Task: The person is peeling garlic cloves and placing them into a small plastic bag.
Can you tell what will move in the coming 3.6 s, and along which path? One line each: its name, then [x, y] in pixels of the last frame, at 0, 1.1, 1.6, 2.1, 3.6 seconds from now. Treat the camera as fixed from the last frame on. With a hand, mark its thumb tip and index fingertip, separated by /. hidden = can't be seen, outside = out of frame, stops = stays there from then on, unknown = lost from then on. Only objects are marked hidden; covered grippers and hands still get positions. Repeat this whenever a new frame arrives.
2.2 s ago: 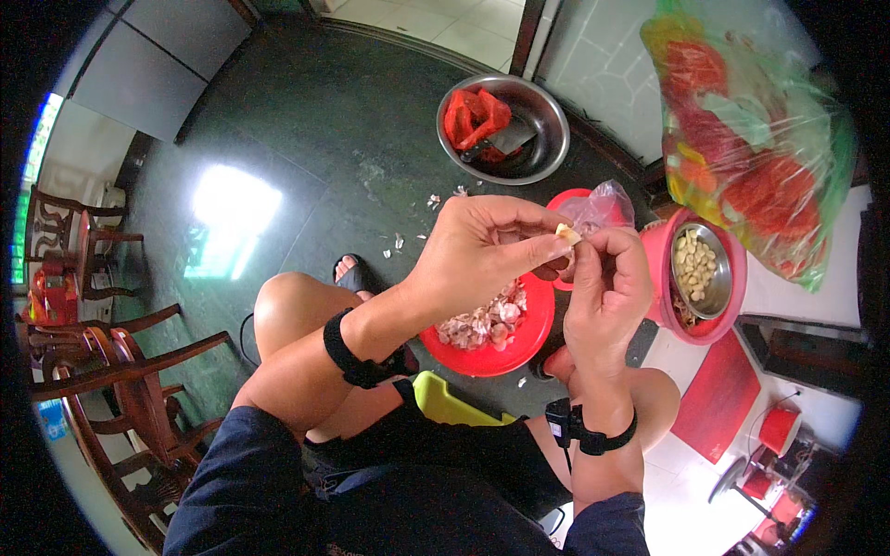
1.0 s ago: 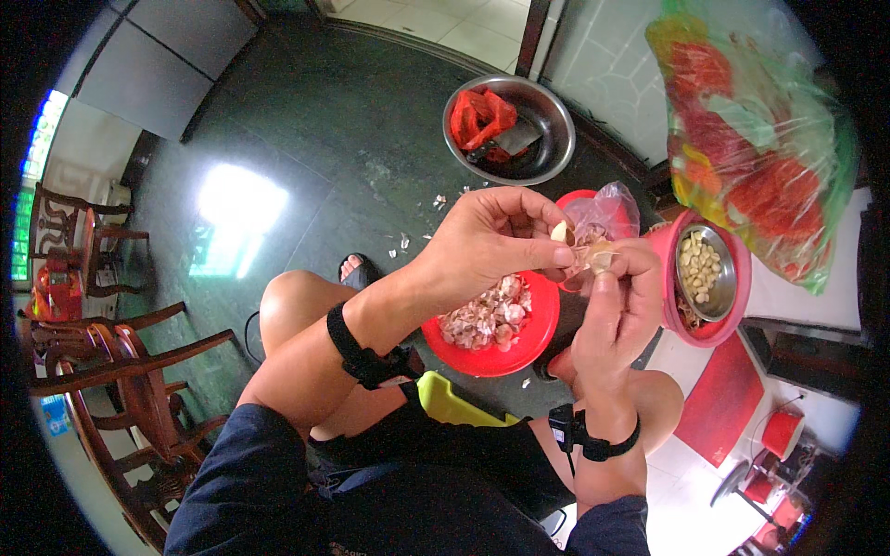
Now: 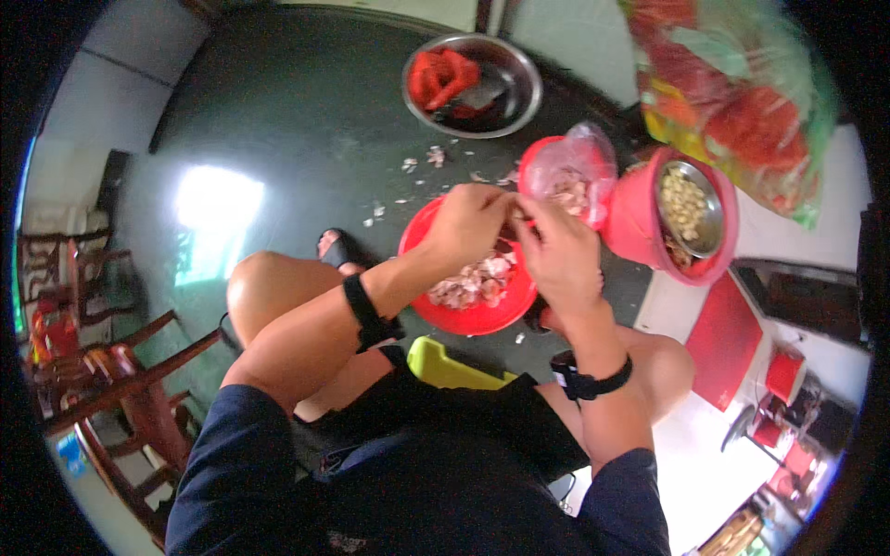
left hand: [516, 199]/[521, 217] [457, 148]/[469, 145] [399, 164]/[410, 162] [389, 168]/[401, 158] [427, 189]/[432, 177]
right hand: [516, 223]/[523, 198] [501, 284]/[505, 284] [480, 297]/[492, 283] [490, 261]/[506, 247] [489, 287]/[506, 279]

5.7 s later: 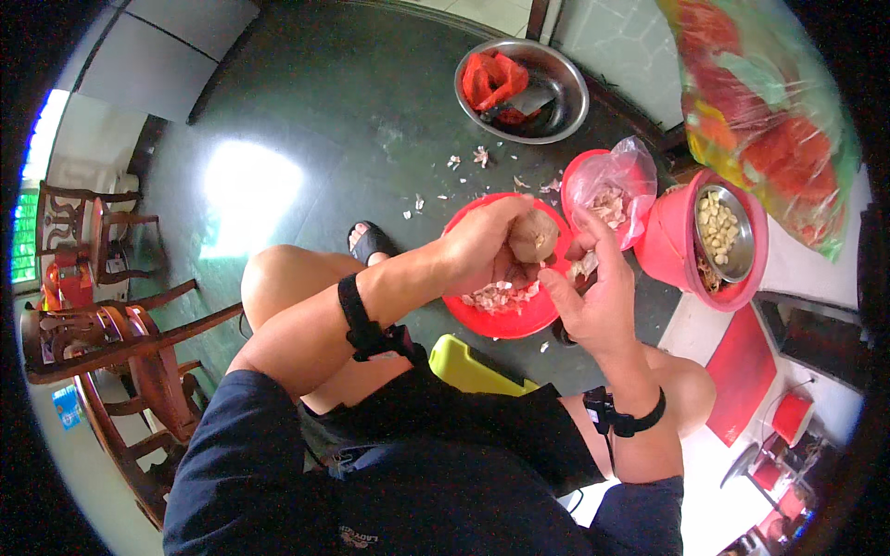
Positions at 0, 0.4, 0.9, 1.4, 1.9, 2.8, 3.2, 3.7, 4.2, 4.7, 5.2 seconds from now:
whole garlic bulb: [533, 236] [566, 255] hidden hidden hidden [527, 232] [523, 233] [517, 237] [524, 258] [526, 256] [519, 238]
left hand: [528, 192]/[557, 229] [573, 219]/[573, 235] [546, 241]/[536, 229] [531, 244]/[531, 220] [529, 232]/[520, 218] [518, 187]/[532, 225] [518, 193]/[525, 237] [520, 188]/[532, 229] [536, 197]/[529, 215] [538, 201]/[554, 224] [530, 215]/[541, 217]
right hand: [548, 271]/[571, 223] [559, 258]/[562, 213] [523, 261]/[538, 247] [527, 259]/[529, 245] [513, 248]/[521, 237] [530, 234]/[523, 202] [529, 232]/[526, 214] [544, 216]/[539, 214] [534, 241]/[519, 234] [550, 230]/[528, 218] [543, 220]/[530, 219]

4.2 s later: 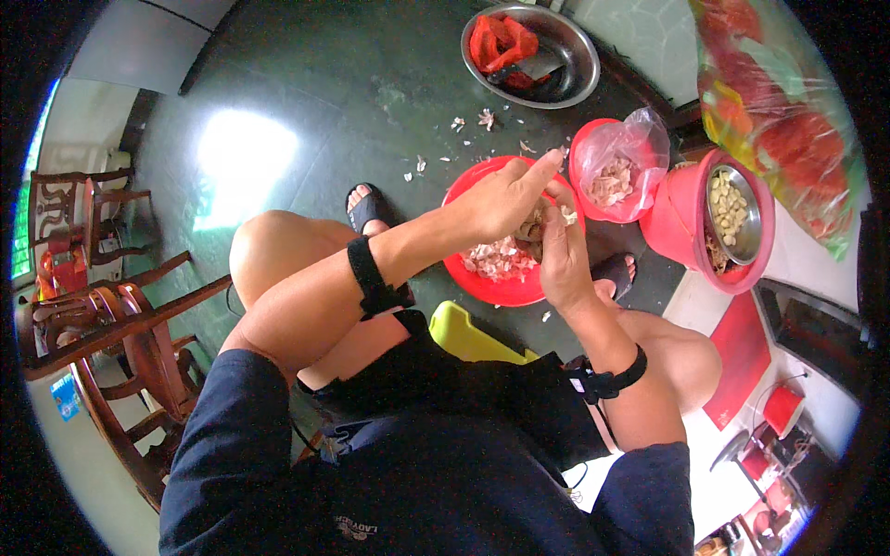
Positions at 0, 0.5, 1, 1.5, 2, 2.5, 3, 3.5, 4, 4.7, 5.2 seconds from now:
whole garlic bulb: [535, 222] [538, 220] [530, 202] [515, 206] [504, 187] [508, 192] [523, 207] [559, 215] [569, 204] [540, 201] [547, 202]
left hand: [551, 159]/[540, 178] [553, 163]/[568, 188] [544, 177]/[554, 181] [524, 185]/[525, 181] [509, 141]/[518, 172] [507, 162]/[519, 177] [534, 168]/[536, 186] [540, 171]/[530, 179] [535, 239]/[527, 173] [548, 223]/[546, 166] [555, 239]/[559, 171]
right hand: [548, 205]/[531, 198] [564, 194]/[541, 181] [555, 185]/[540, 183] [521, 178]/[500, 174] [498, 232]/[504, 239] [523, 209]/[522, 206] [528, 191]/[524, 195] [562, 189]/[547, 206] [583, 183]/[561, 180] [551, 157]/[525, 187] [569, 167]/[532, 192]

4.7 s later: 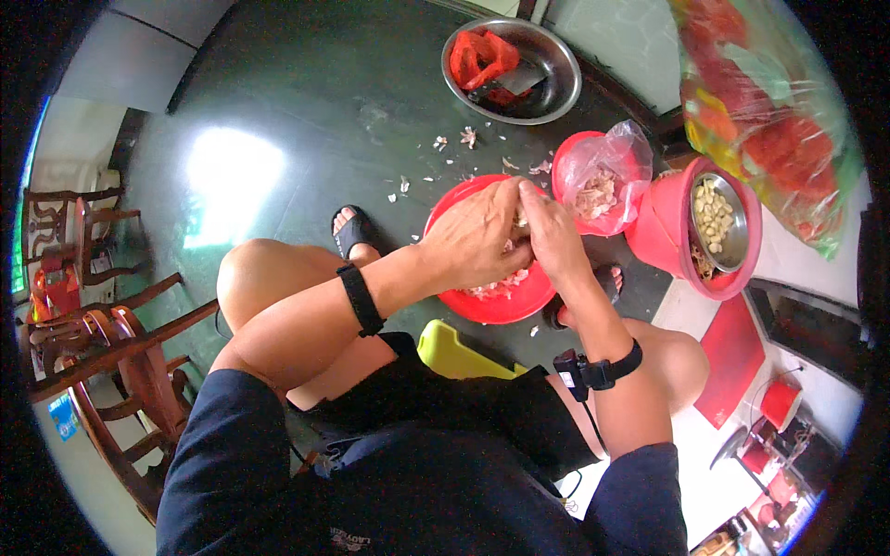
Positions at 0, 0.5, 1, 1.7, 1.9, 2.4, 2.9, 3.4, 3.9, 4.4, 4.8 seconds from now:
whole garlic bulb: [520, 225] [527, 227] [523, 232] [522, 233] [527, 228] [517, 229] [495, 182] [503, 195] [507, 189] [543, 214] [530, 215]
left hand: [528, 247]/[525, 190] [535, 264]/[538, 196] [524, 259]/[532, 202] [522, 260]/[531, 198] [528, 260]/[547, 189] [536, 270]/[552, 199] [528, 212]/[518, 177] [520, 174]/[515, 180] [509, 164]/[518, 197] [528, 185]/[533, 194] [521, 171]/[543, 205]
right hand: [530, 181]/[505, 211] [549, 190]/[512, 216] [534, 197]/[516, 229] [540, 196]/[507, 223] [555, 193]/[516, 213] [536, 193]/[508, 217] [514, 233]/[517, 236] [488, 265]/[498, 255] [518, 210]/[522, 203] [528, 204]/[530, 202] [553, 194]/[527, 200]

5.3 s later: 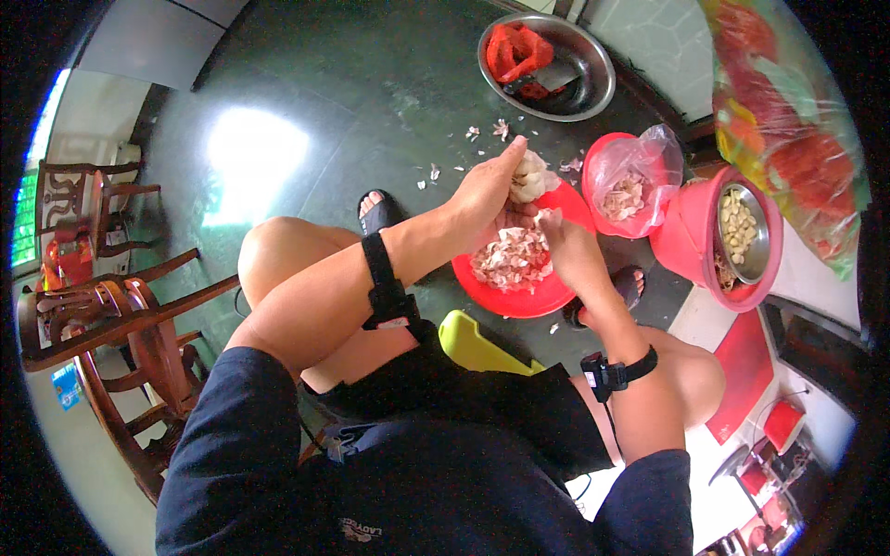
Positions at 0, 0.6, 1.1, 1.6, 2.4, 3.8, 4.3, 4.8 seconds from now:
whole garlic bulb: [528, 178] [541, 225] [563, 202] [545, 200] [524, 180] [570, 182] [592, 200] [630, 203]
left hand: [522, 141]/[544, 171] [543, 174]/[560, 208] [562, 156]/[585, 186] [549, 147]/[594, 176] [528, 153]/[539, 171] [577, 172]/[582, 156] [590, 172]/[607, 175] [561, 163]/[584, 164]
right hand: [545, 227]/[549, 230] [547, 191]/[553, 212] [588, 179]/[556, 184] [588, 192]/[567, 194] [527, 241]/[533, 243] [576, 187]/[576, 177] [608, 189]/[581, 178] [645, 192]/[620, 192]

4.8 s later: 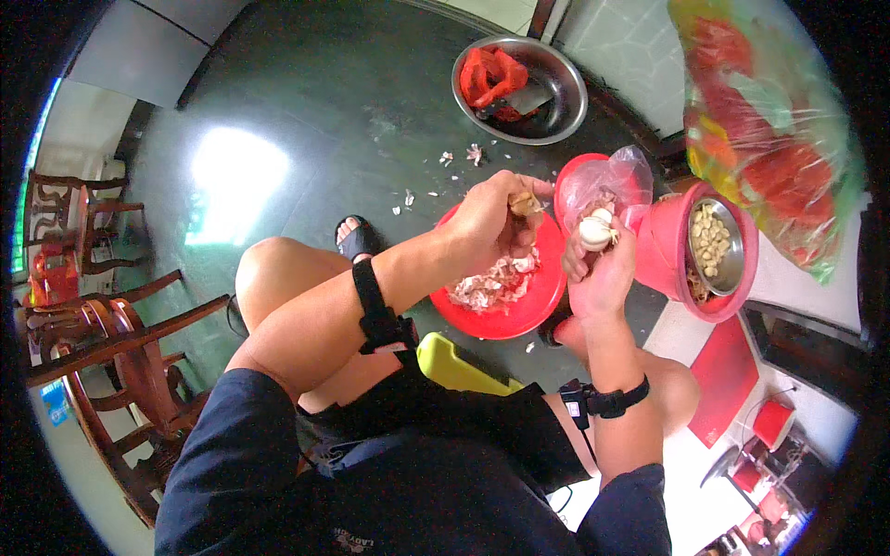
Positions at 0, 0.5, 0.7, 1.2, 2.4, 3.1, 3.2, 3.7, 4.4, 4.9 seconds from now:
whole garlic bulb: [597, 231] [548, 269] [538, 261] [525, 263] stops
brownish unpeeled garlic clove: [524, 203] [531, 175] [512, 172] [494, 196] [522, 210] [561, 206] [560, 204] [555, 211] [549, 221] [550, 218]
left hand: [529, 195]/[552, 194] [529, 174]/[534, 173] [519, 172]/[520, 172] [502, 209]/[495, 196] [528, 216]/[533, 212] [548, 224]/[547, 192] [555, 217]/[543, 193] [555, 196]/[540, 225] [550, 195]/[550, 235] [558, 239]/[572, 207]
right hand: [613, 219]/[588, 219] [552, 249]/[546, 259] [543, 248]/[536, 255] [532, 224]/[524, 229] [523, 276]/[527, 257] [572, 203]/[559, 207] [571, 207]/[560, 214] [556, 220]/[552, 231] [577, 221]/[563, 237] [580, 220]/[571, 248]

